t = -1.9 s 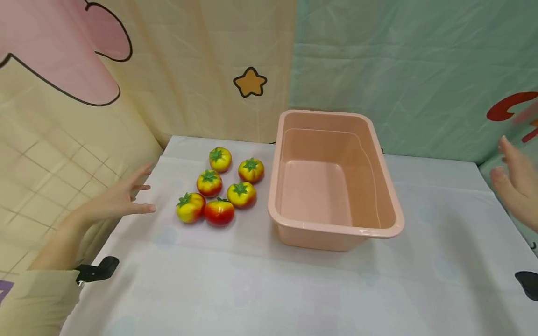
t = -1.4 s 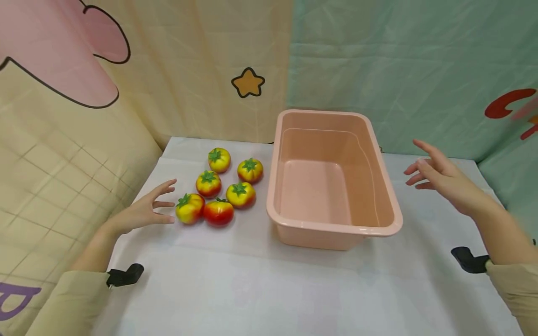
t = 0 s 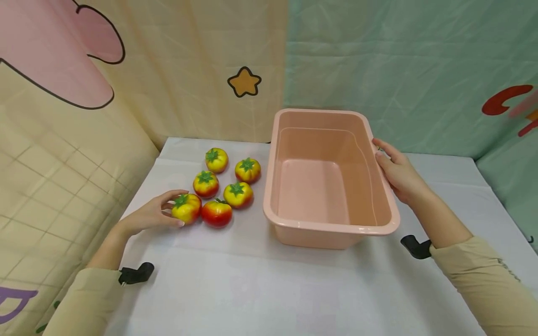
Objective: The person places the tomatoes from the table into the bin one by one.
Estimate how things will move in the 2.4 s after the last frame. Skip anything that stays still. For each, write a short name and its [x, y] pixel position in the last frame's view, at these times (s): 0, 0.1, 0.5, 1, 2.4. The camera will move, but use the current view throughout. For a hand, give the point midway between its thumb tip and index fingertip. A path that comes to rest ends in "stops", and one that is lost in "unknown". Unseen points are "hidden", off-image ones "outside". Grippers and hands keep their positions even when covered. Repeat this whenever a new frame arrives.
red and yellow tomato: [187, 208] [185, 206] [183, 193] [191, 170] [251, 117]
left hand: [183, 208] [181, 206] [179, 192] [187, 168] [250, 114]

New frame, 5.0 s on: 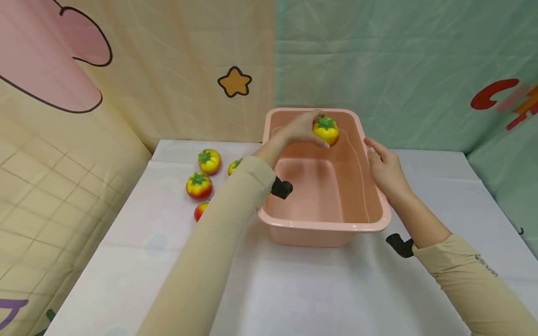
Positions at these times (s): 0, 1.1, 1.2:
red and yellow tomato: [325, 131] [328, 175] [328, 175]
left hand: [327, 130] [266, 115] [253, 119]

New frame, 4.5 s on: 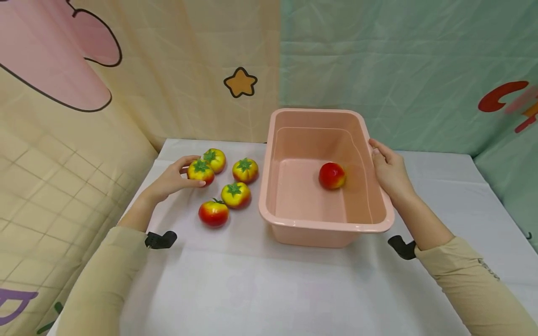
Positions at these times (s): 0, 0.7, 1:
red and yellow tomato: [201, 173] [209, 152] [222, 140]
left hand: [199, 170] [207, 149] [220, 137]

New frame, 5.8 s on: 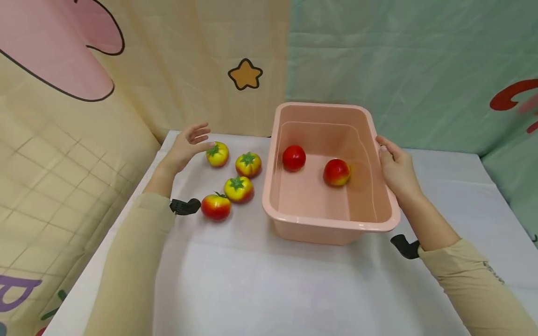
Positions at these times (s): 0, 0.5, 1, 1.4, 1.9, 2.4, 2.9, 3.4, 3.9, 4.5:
red and yellow tomato: [218, 154] [218, 154] [218, 154] [217, 154] [218, 153] [218, 154] [215, 153] [216, 149] [218, 145] [224, 134]
left hand: [208, 133] [200, 151] [206, 155] [210, 154] [213, 152] [213, 153] [211, 152] [212, 148] [214, 143] [220, 132]

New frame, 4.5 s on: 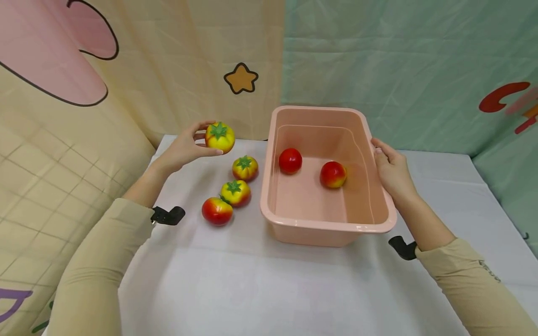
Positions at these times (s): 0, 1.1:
red and yellow tomato: [220, 138] [260, 124]
left hand: [216, 136] [257, 121]

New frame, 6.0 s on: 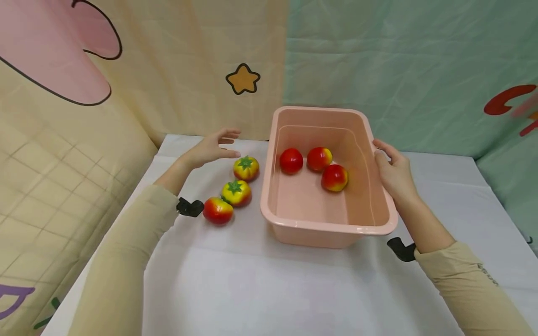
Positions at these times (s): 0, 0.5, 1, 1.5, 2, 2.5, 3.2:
red and yellow tomato: [246, 169] [246, 169] [247, 169] [246, 169] [246, 169] [244, 156] [242, 137]
left hand: [238, 141] [238, 162] [242, 166] [242, 166] [242, 167] [239, 154] [235, 134]

